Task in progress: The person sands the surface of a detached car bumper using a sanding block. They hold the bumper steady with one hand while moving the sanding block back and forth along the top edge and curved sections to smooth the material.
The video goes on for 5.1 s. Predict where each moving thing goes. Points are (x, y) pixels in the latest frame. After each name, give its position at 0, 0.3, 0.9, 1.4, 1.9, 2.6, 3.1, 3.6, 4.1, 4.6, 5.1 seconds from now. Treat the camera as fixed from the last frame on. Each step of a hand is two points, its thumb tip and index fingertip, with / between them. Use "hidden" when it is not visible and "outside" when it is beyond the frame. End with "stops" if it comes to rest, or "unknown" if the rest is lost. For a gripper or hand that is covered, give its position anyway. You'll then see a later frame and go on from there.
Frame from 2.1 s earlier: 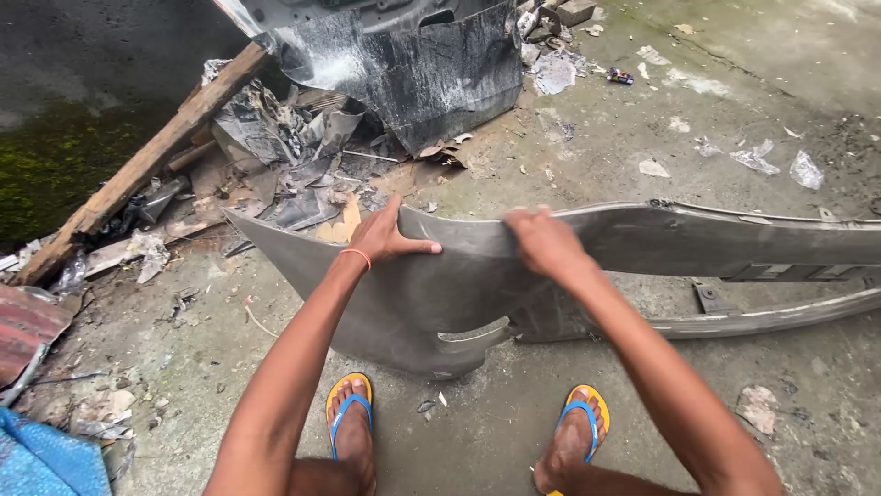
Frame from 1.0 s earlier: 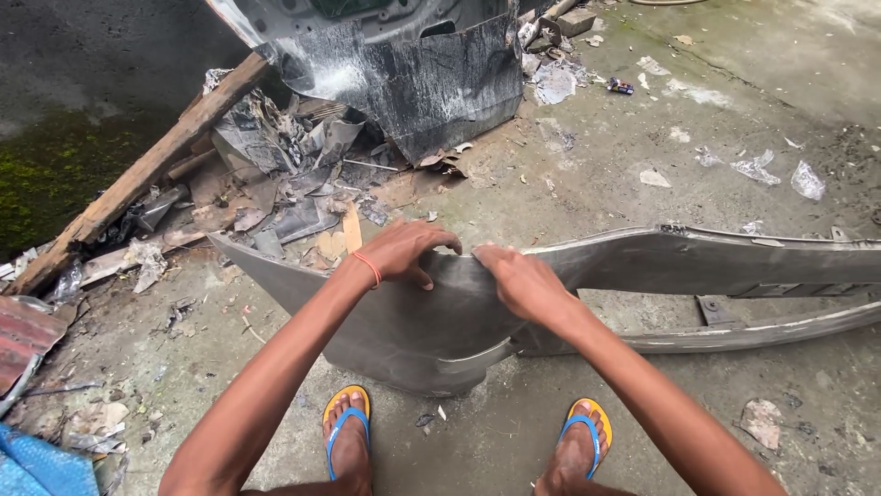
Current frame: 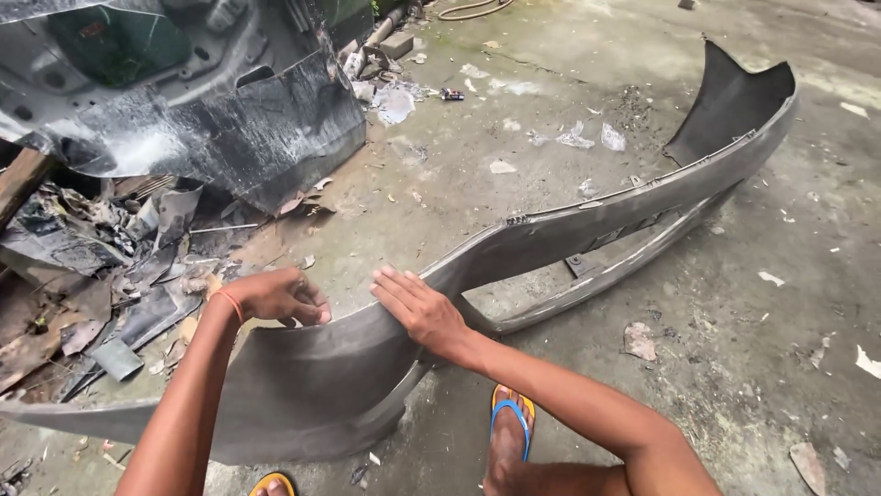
left hand: (324, 322)/(326, 319) (327, 325)/(331, 322) (322, 291)/(324, 300) (317, 316)/(321, 320) (337, 320)/(334, 319) (332, 313)/(331, 317) (337, 322)/(335, 321) (333, 326)/(339, 325) (334, 316)/(338, 316) (334, 320)/(332, 318) (326, 291)/(319, 301)

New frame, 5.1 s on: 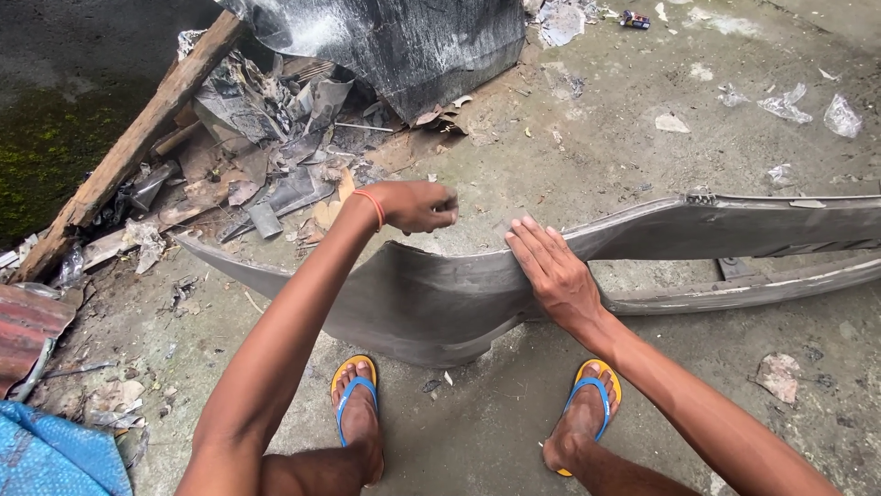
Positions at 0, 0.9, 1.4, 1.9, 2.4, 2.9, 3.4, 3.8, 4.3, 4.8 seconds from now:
grey car bumper: (683, 230) (677, 227) (662, 216) (661, 208) (650, 207) (565, 197) (577, 197) (581, 199) (568, 201) (574, 202)
small sandpaper pad: hidden hidden (505, 210) (559, 180) (564, 176) (551, 164) (531, 164) (541, 163) (494, 171) (526, 155)
left hand: (455, 214)/(444, 222) (425, 295)/(418, 241) (422, 278)/(413, 217) (423, 266)/(409, 198) (395, 183)/(379, 204) (312, 147)/(305, 172) (367, 168)/(355, 197) (365, 168)/(353, 198) (364, 171)/(355, 200) (362, 166)/(348, 197)
right hand: (534, 256)/(506, 234) (531, 244)/(502, 222) (501, 225)/(495, 229) (562, 199)/(547, 183) (567, 198)/(550, 178) (556, 199)/(547, 167) (541, 199)/(520, 169) (537, 195)/(523, 166) (500, 201)/(493, 179) (524, 203)/(519, 160)

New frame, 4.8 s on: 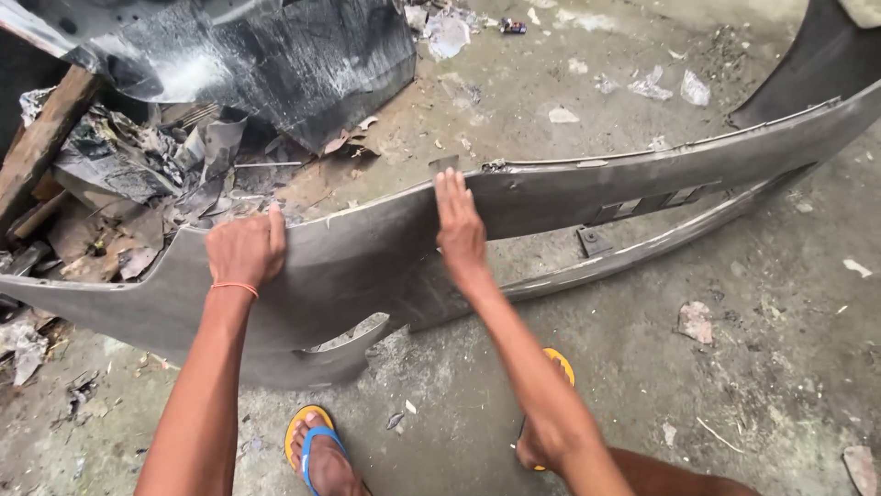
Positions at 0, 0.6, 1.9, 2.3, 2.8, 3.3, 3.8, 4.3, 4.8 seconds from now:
grey car bumper: (498, 205) (492, 206) (495, 212) (500, 213) (498, 214) (493, 212) (469, 228) (450, 217) (466, 214)
small sandpaper pad: (445, 169) (512, 185) (522, 173) (581, 172) (557, 173) (522, 173) (496, 198) (482, 184) (438, 200)
left hand: (276, 210)/(268, 244) (279, 213)/(268, 247) (279, 221)/(269, 259) (283, 224)/(270, 263) (282, 220)/(271, 259) (283, 218)/(269, 255) (242, 252)/(230, 294) (316, 227)/(289, 231) (314, 228)/(287, 239)
right hand: (452, 215)/(439, 176) (526, 200)/(503, 187) (533, 203)/(524, 183) (576, 203)/(567, 186) (549, 210)/(538, 179) (511, 203)/(512, 172) (499, 221)/(481, 202) (470, 210)/(468, 181) (429, 218)/(433, 190)

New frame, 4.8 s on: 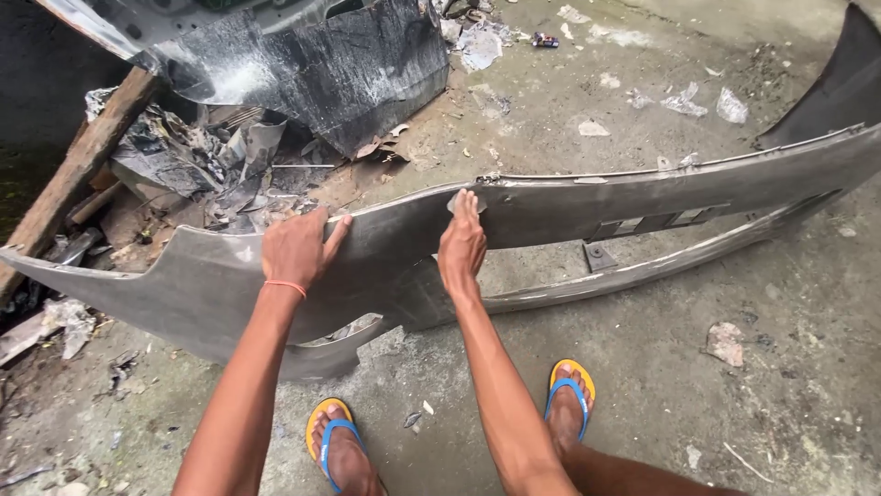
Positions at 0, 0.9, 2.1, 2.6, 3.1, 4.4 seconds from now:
grey car bumper: (493, 216) (458, 237) (455, 225) (455, 221) (439, 220) (445, 219)
small sandpaper pad: (465, 203) (477, 193) (572, 190) (617, 193) (468, 192) (376, 251)
left hand: (346, 222)/(320, 231) (300, 262)/(271, 261) (299, 234)/(272, 241) (304, 227)/(283, 234) (304, 219)/(285, 227) (300, 219)/(283, 230)
right hand: (455, 219)/(461, 192) (501, 221)/(470, 205) (582, 219)/(566, 197) (609, 225)/(609, 189) (462, 229)/(447, 193) (383, 277)/(356, 261)

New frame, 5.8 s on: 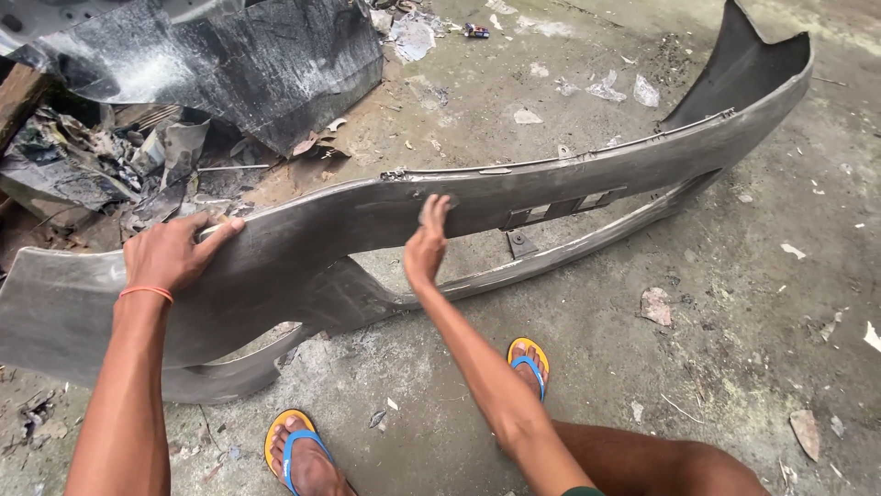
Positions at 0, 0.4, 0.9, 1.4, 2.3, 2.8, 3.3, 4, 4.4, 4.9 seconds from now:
grey car bumper: (396, 214) (398, 211) (395, 211) (397, 208) (425, 235) (412, 235) (408, 230) (414, 235) stops
small sandpaper pad: (440, 204) (321, 214) (323, 202) (335, 177) (315, 217) (308, 273) (369, 267) (379, 295) (432, 322) (428, 326)
left hand: (238, 224)/(223, 229) (241, 219)/(221, 223) (237, 221)/(221, 230) (241, 218)/(221, 235) (264, 248)/(234, 276) (264, 244)/(239, 269) (262, 234)/(239, 259) (265, 235)/(224, 270) (269, 234)/(222, 266) (265, 239)/(244, 265)
right hand: (426, 226)/(436, 192) (321, 252)/(315, 211) (331, 232)/(304, 214) (354, 218)/(323, 179) (336, 247)/(295, 223) (313, 311)/(286, 280) (379, 301)/(355, 271) (383, 316)/(374, 292) (445, 341)/(427, 319) (440, 342)/(418, 325)

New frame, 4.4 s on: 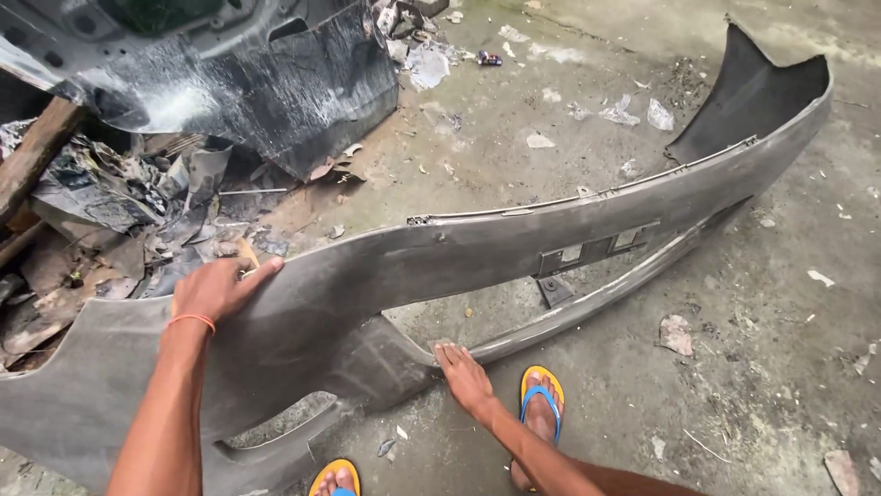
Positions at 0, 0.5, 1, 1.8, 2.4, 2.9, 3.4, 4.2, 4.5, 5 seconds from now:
grey car bumper: (424, 263) (426, 264) (429, 263) (357, 289) (352, 286) stops
small sandpaper pad: (442, 349) (437, 352) (517, 332) (343, 350) (343, 346) (339, 331) (450, 303) (466, 297) (402, 282) (371, 268)
left hand: (279, 260)/(233, 291) (276, 266)/(255, 290) (279, 266)/(256, 290) (175, 313)/(156, 343) (172, 300)/(155, 327) (168, 299)/(151, 324) (168, 289)/(144, 289) (167, 292)/(143, 323) (169, 296)/(151, 317) (171, 288)/(154, 312)
right hand: (455, 369)/(436, 345) (449, 369)/(427, 351) (521, 361)/(512, 334) (348, 360)/(342, 344) (349, 347)/(367, 348) (353, 327)/(349, 336) (459, 308)/(460, 298) (461, 301)/(471, 288) (384, 308)/(392, 275) (398, 286)/(353, 272)

